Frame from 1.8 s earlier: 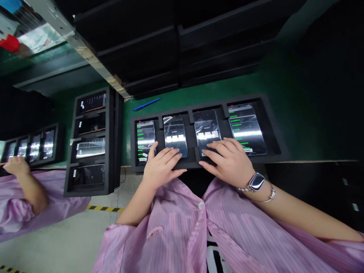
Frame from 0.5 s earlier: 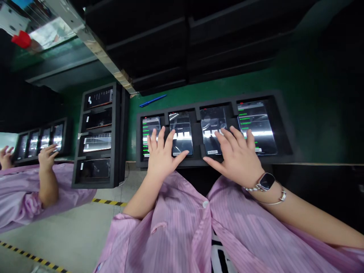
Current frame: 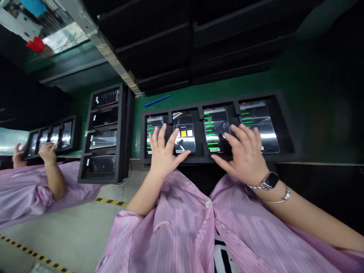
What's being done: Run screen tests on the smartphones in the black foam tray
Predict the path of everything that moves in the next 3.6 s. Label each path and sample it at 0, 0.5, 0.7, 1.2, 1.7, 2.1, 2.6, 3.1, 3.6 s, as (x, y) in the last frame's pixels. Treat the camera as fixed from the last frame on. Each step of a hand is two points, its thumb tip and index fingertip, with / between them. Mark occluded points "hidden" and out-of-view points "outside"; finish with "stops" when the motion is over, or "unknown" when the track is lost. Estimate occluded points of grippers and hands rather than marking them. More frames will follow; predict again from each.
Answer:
left hand: (188, 151)/(177, 130) (161, 153)/(149, 139) (180, 155)/(173, 139) (191, 163)/(188, 147) (192, 161)/(189, 147) (193, 161)/(188, 147) (193, 161)/(188, 147) (190, 151)/(178, 133) (159, 150)/(143, 132)
right hand: (214, 154)/(227, 131) (254, 153)/(262, 133) (250, 151)/(259, 132) (249, 147)/(257, 132) (251, 146)/(259, 133) (244, 147)/(260, 125) (249, 146)/(261, 131) (247, 147)/(261, 128) (246, 151)/(258, 125)

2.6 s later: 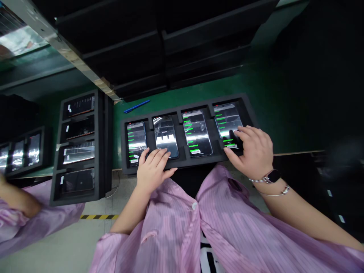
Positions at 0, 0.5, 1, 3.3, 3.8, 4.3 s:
left hand: (177, 166)/(171, 153) (173, 157)/(160, 140) (142, 160)/(123, 143) unknown
right hand: (225, 147)/(233, 132) (223, 148)/(233, 129) (222, 152)/(230, 127) (217, 134)/(224, 130) (225, 148)/(228, 144) (224, 152)/(229, 131)

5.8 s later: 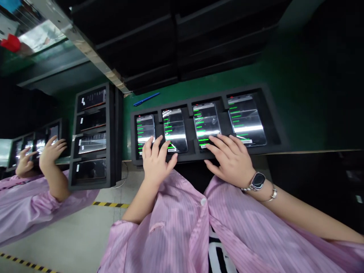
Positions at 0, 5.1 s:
left hand: (175, 153)/(170, 142) (179, 122)/(165, 114)

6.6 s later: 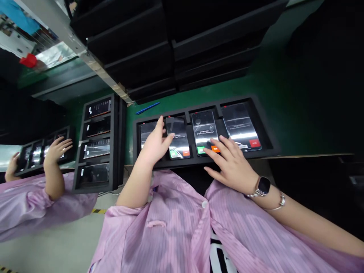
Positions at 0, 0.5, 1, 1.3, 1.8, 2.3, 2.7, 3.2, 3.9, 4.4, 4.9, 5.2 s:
left hand: (173, 134)/(165, 116) (167, 163)/(161, 150) (151, 167)/(139, 155) (151, 164)/(140, 154) (150, 165)/(136, 152) (150, 164)/(136, 152) (166, 164)/(160, 151) (177, 149)/(169, 136) (176, 153)/(170, 141) (154, 153)/(145, 142) (149, 143)/(143, 133) (154, 110)/(154, 112)
right hand: (206, 165)/(205, 149) (229, 161)/(245, 138) (232, 162)/(253, 138) (234, 160)/(256, 137) (233, 160)/(255, 138) (233, 160)/(252, 138) (224, 160)/(227, 143) (210, 143)/(216, 131) (197, 154)/(201, 136) (226, 147)/(233, 128) unknown

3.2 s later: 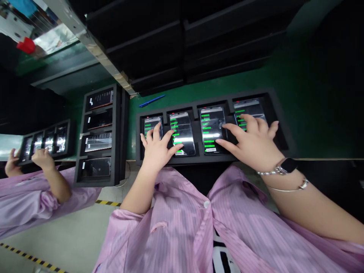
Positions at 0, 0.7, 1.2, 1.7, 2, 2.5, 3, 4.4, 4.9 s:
left hand: (181, 146)/(173, 131) (181, 150)/(174, 136) (157, 149)/(148, 138) (153, 139)/(145, 127) (159, 102)/(158, 105) (190, 98)/(186, 101) (149, 135)/(145, 120) (152, 152)/(147, 144) (126, 157)/(132, 146)
right hand: (217, 141)/(224, 127) (204, 151)/(209, 132) (236, 146)/(244, 125) unknown

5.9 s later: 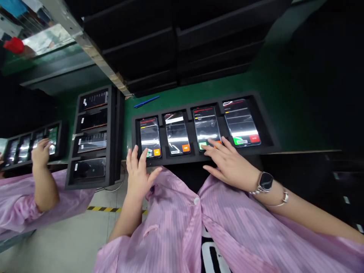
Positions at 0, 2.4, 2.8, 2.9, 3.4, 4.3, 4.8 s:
black foam tray of phones: (92, 132) (183, 134) (189, 135) stops
left hand: (160, 166)/(146, 148) (218, 160)/(213, 133) (163, 139)/(158, 126) (156, 138)/(151, 126) (157, 133)/(152, 124) (181, 132)/(178, 119) (170, 156)/(166, 146)

